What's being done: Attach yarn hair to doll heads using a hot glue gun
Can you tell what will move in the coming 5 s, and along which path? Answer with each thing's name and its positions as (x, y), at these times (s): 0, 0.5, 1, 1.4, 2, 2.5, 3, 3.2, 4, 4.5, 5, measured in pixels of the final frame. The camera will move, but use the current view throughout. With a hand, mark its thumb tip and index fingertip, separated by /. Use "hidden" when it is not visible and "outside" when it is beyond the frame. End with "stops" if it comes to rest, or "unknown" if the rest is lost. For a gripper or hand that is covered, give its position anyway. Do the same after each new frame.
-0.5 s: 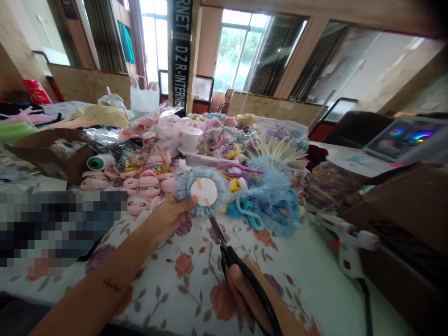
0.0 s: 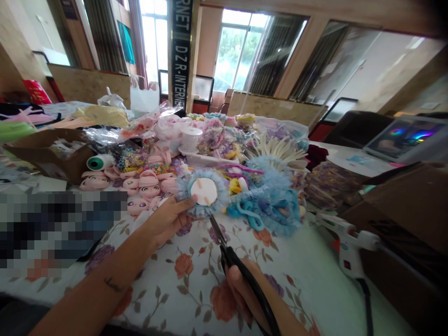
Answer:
right hand: (230, 279)/(240, 308) (245, 277)/(224, 274) (233, 277)/(225, 278) (227, 266)/(227, 280) (228, 268)/(227, 271) (228, 267)/(229, 272) (226, 266)/(233, 289) (226, 264)/(235, 289) (227, 267)/(230, 289) (224, 262)/(229, 284) (225, 268)/(229, 283)

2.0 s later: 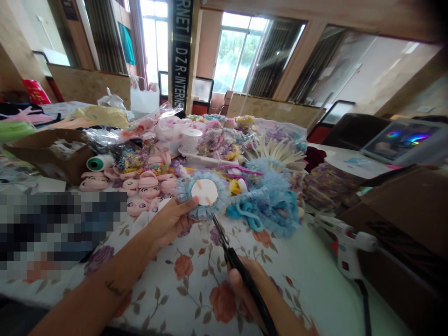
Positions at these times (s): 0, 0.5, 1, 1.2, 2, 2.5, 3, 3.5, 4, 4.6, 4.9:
black-handled scissors: (236, 262) (236, 262) (236, 262) (235, 261) (235, 261) (236, 263) (236, 263) (236, 262) (244, 258) (250, 254) (264, 264)
doll head with blue yarn hair: (204, 192) (205, 193) (205, 193) (204, 192) (205, 192) (206, 192) (204, 192) (205, 192) (203, 191) (206, 197) (218, 215)
light blue ruffled tulle strip: (186, 189) (186, 190) (186, 190) (185, 190) (186, 189) (186, 190) (186, 189) (186, 189) (184, 189) (189, 194) (200, 204)
left hand: (201, 197)/(204, 191) (200, 197)/(203, 189) (201, 198)/(204, 190) (201, 197)/(203, 189) (203, 197)/(204, 187) (203, 198)/(205, 188) (201, 198)/(202, 188) (203, 198)/(203, 187) (201, 197)/(202, 186) (204, 201)/(205, 197) (217, 217)/(215, 206)
right hand: (228, 269)/(227, 272) (228, 268)/(228, 273) (226, 266)/(233, 290) (226, 265)/(235, 290) (228, 268)/(230, 290) (224, 262)/(229, 285) (225, 268)/(229, 284) (225, 263)/(227, 282) unknown

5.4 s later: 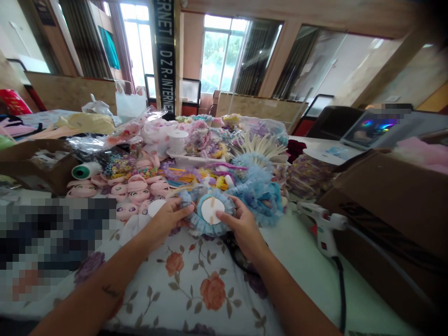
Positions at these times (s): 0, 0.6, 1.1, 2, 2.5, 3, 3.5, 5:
doll head with blue yarn hair: (212, 211) (220, 205) (213, 208) (213, 210) (213, 212) (240, 197) (257, 189) (242, 209)
light blue ruffled tulle strip: (192, 207) (197, 211) (191, 208) (191, 209) (192, 210) (179, 194) (181, 201) (199, 203)
left hand: (197, 206)/(197, 206) (200, 209)/(196, 206) (205, 219)/(196, 210) (206, 223)/(197, 211) (207, 227)/(208, 208) (190, 207)/(188, 198) (184, 201)/(176, 186) (194, 210)/(189, 219)
right hand: (218, 209)/(223, 195) (226, 204)/(233, 194) (218, 208)/(226, 198) (218, 210)/(225, 196) (218, 212)/(225, 194) (245, 196)/(252, 184) (266, 189)/(266, 186) (247, 200)/(243, 195)

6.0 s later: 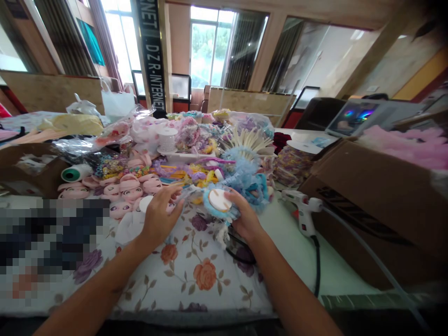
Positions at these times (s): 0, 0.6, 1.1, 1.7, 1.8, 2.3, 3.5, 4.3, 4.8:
doll head with blue yarn hair: (220, 201) (220, 197) (221, 195) (217, 199) (217, 200) (216, 200) (208, 202) (206, 205) (185, 185)
left hand: (184, 202)/(184, 194) (202, 218)/(199, 221) (198, 223)/(193, 230) (212, 224)/(208, 225) (207, 225)/(202, 225) (199, 219)/(197, 206) (205, 201)/(196, 185) (200, 194)/(196, 194) (181, 184)/(178, 173)
right hand: (223, 193)/(223, 188) (224, 190)/(224, 187) (228, 188)/(230, 185) (224, 194)/(228, 181) (223, 194)/(227, 181) (223, 193)/(227, 181) (213, 204)/(210, 196) (212, 203)/(209, 200) (229, 189)/(221, 189)

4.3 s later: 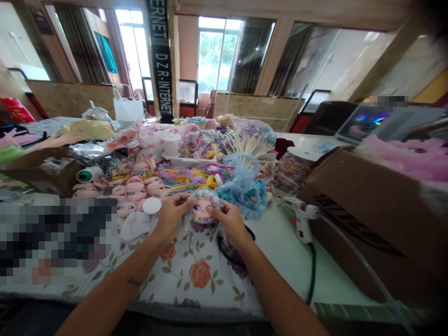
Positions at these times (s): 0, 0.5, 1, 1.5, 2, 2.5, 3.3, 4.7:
black-handled scissors: (227, 243) (227, 243) (224, 235) (240, 237) (249, 231) stops
doll head with blue yarn hair: (203, 208) (184, 189) (144, 175) (143, 177) (143, 177) (144, 178) (192, 227) (192, 211)
light blue ruffled tulle strip: (184, 203) (184, 203) (184, 203) (184, 203) (184, 203) (204, 194) hidden hidden
left hand: (197, 198)/(194, 197) (179, 188)/(178, 177) (136, 175)/(136, 167) (138, 179)/(135, 171) (138, 179)/(135, 172) (139, 180)/(136, 171) (189, 223)/(193, 208) (188, 207)/(188, 202)
right hand: (208, 206)/(206, 203) (224, 194)/(218, 193) (230, 242)/(229, 230) (247, 241)/(247, 236) (200, 223)/(193, 215) (213, 192)/(218, 198) (236, 179)/(234, 176) (202, 211)/(201, 205)

